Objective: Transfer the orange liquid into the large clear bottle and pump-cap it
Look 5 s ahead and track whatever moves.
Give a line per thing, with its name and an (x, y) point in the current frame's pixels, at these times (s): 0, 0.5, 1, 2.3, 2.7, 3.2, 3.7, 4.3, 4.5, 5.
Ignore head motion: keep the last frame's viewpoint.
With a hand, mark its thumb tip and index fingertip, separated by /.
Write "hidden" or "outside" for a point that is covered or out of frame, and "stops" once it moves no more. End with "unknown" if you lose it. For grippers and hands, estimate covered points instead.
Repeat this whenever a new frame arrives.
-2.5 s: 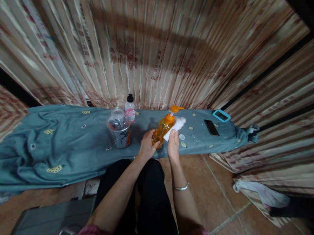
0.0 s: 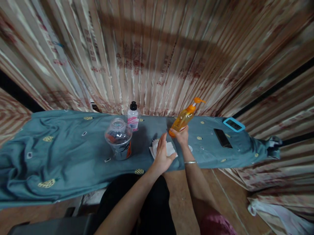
small clear bottle with pink label: (133, 119) (133, 119) (133, 119) (167, 146) (166, 146) (167, 146) (167, 146) (168, 145) stops
black bottle cap: (133, 106) (133, 106) (133, 106) (176, 134) (175, 136) (176, 136) (177, 135) (178, 135) stops
left hand: (175, 154)/(167, 133) (166, 153)/(158, 135) (153, 146)/(141, 134) (169, 153)/(166, 143) (169, 154)/(166, 143) (170, 154)/(166, 143) stops
right hand: (177, 126)/(180, 124) (176, 132)/(181, 128) (134, 114)/(137, 108) (171, 136)/(173, 131) (173, 138)/(172, 131) (175, 137)/(176, 129) (176, 136)/(177, 129) (175, 138)/(175, 131) stops

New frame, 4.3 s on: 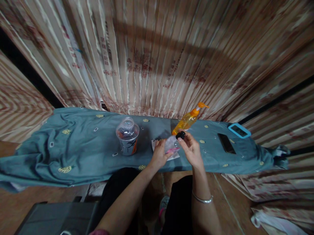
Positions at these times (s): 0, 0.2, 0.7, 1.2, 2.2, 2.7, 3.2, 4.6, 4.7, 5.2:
black bottle cap: (181, 135) (180, 137) (182, 136) (182, 138) (191, 149) (186, 148) hidden hidden hidden hidden
large clear bottle with orange and silver label: (128, 137) (128, 137) (128, 137) (128, 137) (128, 137) (128, 137) (128, 137) (209, 193) (212, 190) (203, 177)
left hand: (172, 154)/(169, 141) (172, 153)/(169, 141) (173, 154)/(170, 141) (173, 155)/(170, 142) (171, 154)/(166, 138) (170, 154)/(165, 137) (138, 144)/(109, 129) (183, 167)/(170, 141) (177, 155)/(163, 132) (176, 148)/(171, 135)
right hand: (178, 138)/(178, 131) (179, 138)/(180, 132) (179, 139)/(179, 131) (179, 139)/(182, 131) (188, 147)/(191, 145) (182, 149)/(184, 145) unknown

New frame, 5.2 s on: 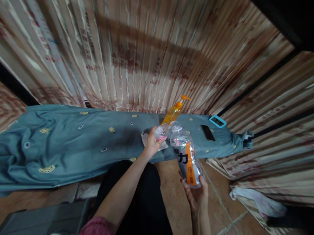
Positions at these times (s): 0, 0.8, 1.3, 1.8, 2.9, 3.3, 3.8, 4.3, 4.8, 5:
large clear bottle with orange and silver label: (185, 157) (188, 156) (190, 159) (192, 160) (192, 159) (193, 159) (194, 159) (195, 158) stops
right hand: (199, 174)/(194, 166) (204, 175)/(199, 166) (209, 188)/(209, 172) (211, 190)/(211, 172) (215, 187)/(215, 170) (214, 186)/(216, 170) (217, 185)/(215, 170) (218, 184)/(215, 167) stops

